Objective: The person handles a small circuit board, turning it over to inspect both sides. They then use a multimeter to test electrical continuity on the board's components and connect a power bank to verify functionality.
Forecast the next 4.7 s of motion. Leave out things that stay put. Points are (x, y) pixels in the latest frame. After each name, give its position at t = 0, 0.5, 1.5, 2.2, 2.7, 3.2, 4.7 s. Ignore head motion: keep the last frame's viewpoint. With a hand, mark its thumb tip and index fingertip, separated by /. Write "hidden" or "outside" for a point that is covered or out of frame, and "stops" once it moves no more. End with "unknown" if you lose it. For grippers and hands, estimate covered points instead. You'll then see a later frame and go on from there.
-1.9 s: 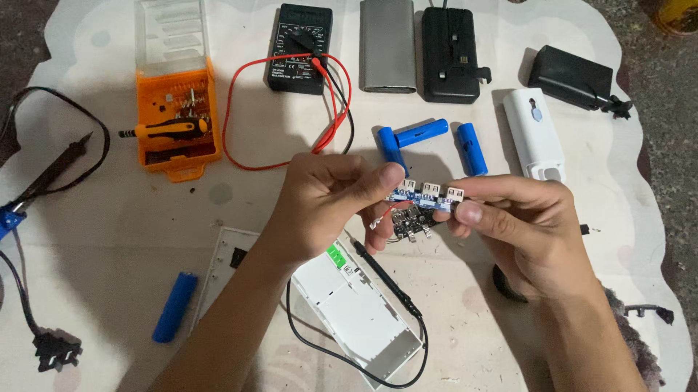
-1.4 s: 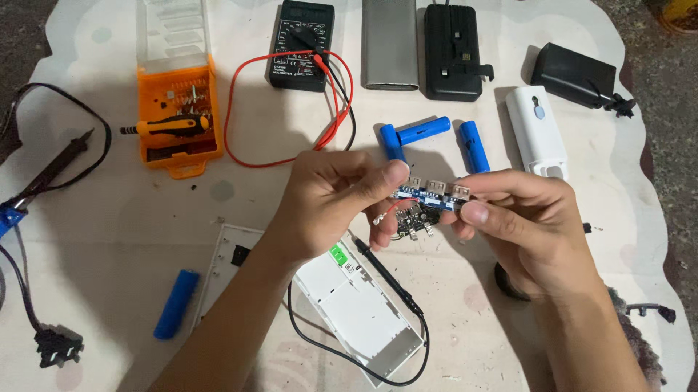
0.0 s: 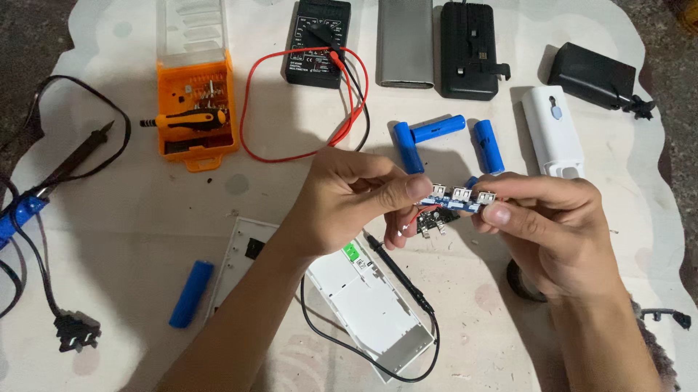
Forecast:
blue USB circuit board: (456, 200) (456, 202) (457, 201) (461, 202) (454, 191) (482, 151) (488, 145)
black USB circuit board: (437, 219) (437, 219) (437, 219) (437, 219) (437, 219) (437, 219) (466, 209)
left hand: (416, 188)/(418, 206) (418, 191)/(415, 211) (416, 193)/(425, 204) (421, 190)/(425, 203) (418, 172)/(414, 207) (400, 149)/(399, 165) (435, 212)/(446, 167)
right hand: (497, 211)/(489, 191) (494, 211)/(486, 192) (497, 210)/(488, 188) (500, 209)/(492, 189) (495, 201)/(482, 169) (530, 162)/(508, 147) (529, 161)/(497, 167)

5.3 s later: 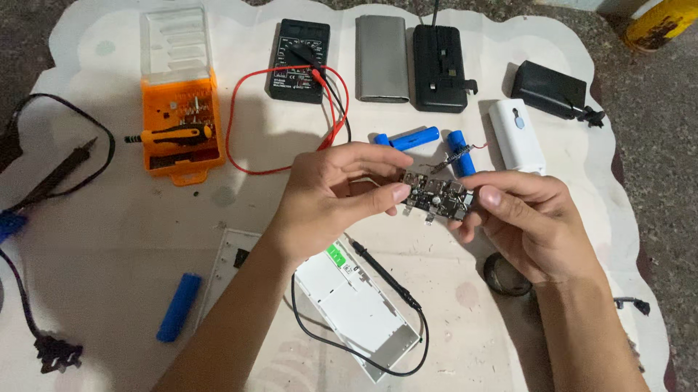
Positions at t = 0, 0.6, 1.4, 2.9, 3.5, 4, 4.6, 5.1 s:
black USB circuit board: (437, 196) (433, 194) (430, 208) outside stops
black multimeter probe: (384, 273) (384, 273) (384, 273) (466, 253) (511, 204) (456, 339) (486, 295) (504, 250)
red multimeter probe: (329, 138) (329, 138) (329, 138) (329, 138) (329, 138) (329, 138) (316, 136) (262, 267)
black digital multimeter: (300, 61) (300, 61) (300, 61) (300, 61) (300, 61) (300, 61) (300, 61) (302, 212)
left hand: (399, 193)/(404, 163) (398, 200)/(404, 176) (394, 207)/(402, 195) (271, 358)/(245, 329) (255, 358)/(232, 335) (223, 265)/(211, 238) (306, 155)/(297, 154) (238, 299)/(241, 276)
right hand: (490, 189)/(467, 185) (485, 202)/(466, 196) (484, 207)/(465, 205) (464, 255)/(451, 207) (543, 179)/(519, 154) (451, 333)/(395, 270) (486, 251)/(452, 249) (487, 249)/(480, 216)

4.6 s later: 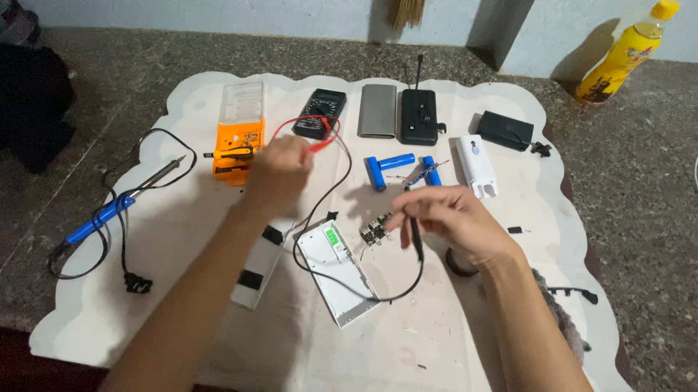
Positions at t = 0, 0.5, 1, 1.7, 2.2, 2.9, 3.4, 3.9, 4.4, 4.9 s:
black USB circuit board: (377, 229) (377, 229) (350, 280) (355, 271) (350, 268) (339, 177) (297, 74) (286, 59) (283, 72) (283, 96)
black multimeter probe: (416, 234) (423, 202) (394, 247) (400, 241) (402, 234) (419, 222) (383, 199) stops
red multimeter probe: (317, 146) (268, 205) (259, 243) (130, 170) (294, 237) (325, 175) (330, 140) (331, 137) (317, 138) (330, 156)
black digital multimeter: (321, 114) (299, 180) (299, 197) stops
black power bank with built-in cables: (419, 117) (419, 117) (419, 117) (419, 117) (419, 117) (419, 117) (419, 117) (423, 99) (412, 180) (401, 219)
left hand: (308, 155)/(302, 154) (253, 204)/(256, 199) (269, 256)/(261, 239) (151, 178)/(124, 189) (302, 234)/(298, 219) (343, 177)/(350, 176) (326, 124)/(343, 133) (339, 129)/(347, 135) (336, 140)/(339, 138) (354, 175)/(360, 166)
right hand: (418, 207)/(396, 207) (422, 210)/(411, 182) (382, 259)/(378, 234) (386, 255)/(385, 232) (388, 248)/(385, 223) (426, 219)/(402, 204) (438, 99)/(432, 91) (420, 56)/(422, 57) (429, 116)/(425, 108) (401, 188)/(399, 174)

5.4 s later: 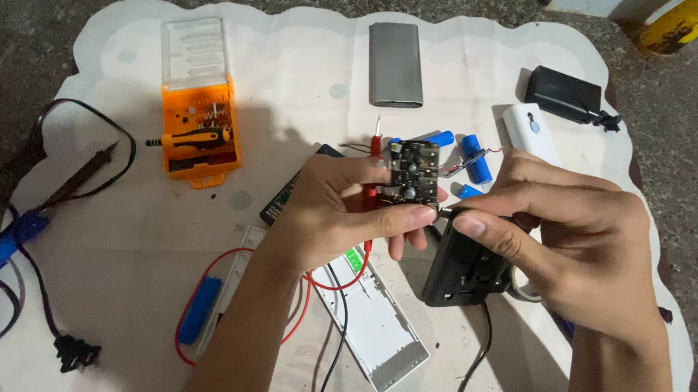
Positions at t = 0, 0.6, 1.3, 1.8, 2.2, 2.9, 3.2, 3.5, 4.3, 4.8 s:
black USB circuit board: (413, 174) (414, 176) (424, 187) (429, 174) (428, 179) (421, 172) (419, 172) (428, 164) (435, 190) (450, 190)
red multimeter probe: (373, 174) (371, 177) (378, 180) (367, 179) (366, 185) (363, 189) (361, 187) (324, 166) (360, 179) (363, 179)
black power bank with built-in cables: (467, 259) (456, 264) (454, 259) (450, 261) (448, 271) (446, 272) (446, 272) (453, 271) (454, 279) (454, 279)
left hand: (423, 212)/(422, 206) (418, 218)/(427, 210) (426, 222)/(434, 211) (415, 200)/(422, 190) (414, 198)/(424, 193) (407, 188)/(421, 183) (402, 185)/(415, 180) (364, 152)/(374, 147) (409, 188)/(412, 186) (399, 180)/(417, 154)
right hand: (469, 223)/(471, 208) (469, 212)/(472, 207) (458, 227)/(461, 225) (468, 202)/(459, 204) (457, 202)/(454, 214) (449, 194)/(443, 203) (448, 192)/(441, 206) (455, 186)/(446, 205) (438, 176)/(429, 171) (448, 178)/(439, 166)

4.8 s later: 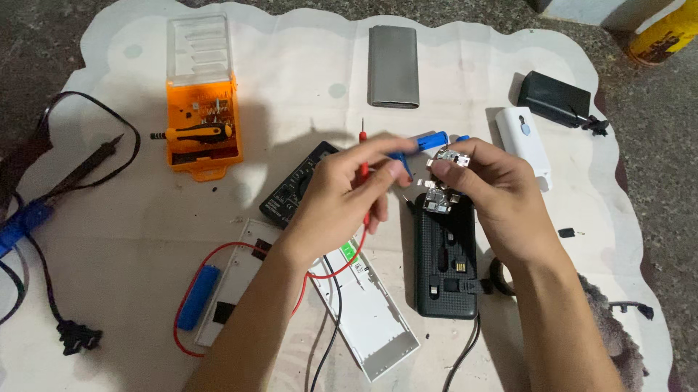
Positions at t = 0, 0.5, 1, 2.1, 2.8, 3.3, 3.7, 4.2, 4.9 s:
black USB circuit board: (445, 182) (437, 188) (433, 193) (414, 183) (410, 174) (402, 173) (402, 174) (398, 168) (389, 155)
red multimeter probe: (364, 170) (368, 162) (373, 163) (355, 138) (350, 152) (349, 144) (346, 146) (348, 146) (332, 149)
left hand: (398, 170)/(415, 147) (415, 179)/(413, 174) (413, 179)/(414, 180) (392, 198)/(399, 154) (395, 183)/(388, 169) (395, 168)/(400, 135) (395, 170)/(398, 138) (389, 164)/(392, 140) (380, 152)/(374, 131)
right hand: (444, 170)/(435, 159) (435, 181)/(422, 168) (429, 192)/(419, 160) (435, 201)/(425, 170) (420, 196)/(418, 166) (424, 211)/(413, 173) (414, 218)/(413, 141) (423, 200)/(414, 141) (407, 198)/(410, 177)

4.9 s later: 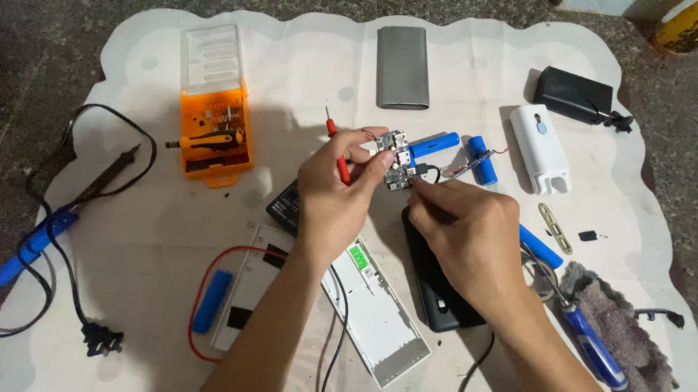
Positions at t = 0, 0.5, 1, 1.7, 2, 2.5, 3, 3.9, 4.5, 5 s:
black USB circuit board: (396, 160) (399, 164) (394, 174) (391, 173) (392, 176) (389, 174) (392, 174) (387, 175) (391, 166) (389, 164)
red multimeter probe: (339, 156) (342, 158) (339, 157) (334, 158) (337, 163) (332, 160) (333, 158) (330, 170) stops
left hand: (387, 157)/(381, 137) (388, 167)/(382, 145) (384, 182)/(366, 176) (380, 181)/(366, 169) (383, 180)/(365, 172) (379, 178)/(363, 168) (379, 178)/(363, 167) (370, 167)/(369, 158) (373, 163)/(370, 149) (373, 162)/(369, 150)
right hand: (414, 203)/(417, 182) (421, 189)/(425, 181) (426, 184)/(426, 173) (422, 184)/(427, 171) (418, 189)/(421, 177) (422, 193)/(423, 174) (423, 192)/(426, 174) (410, 199)/(418, 183) (416, 192)/(422, 182) (417, 192)/(421, 176)

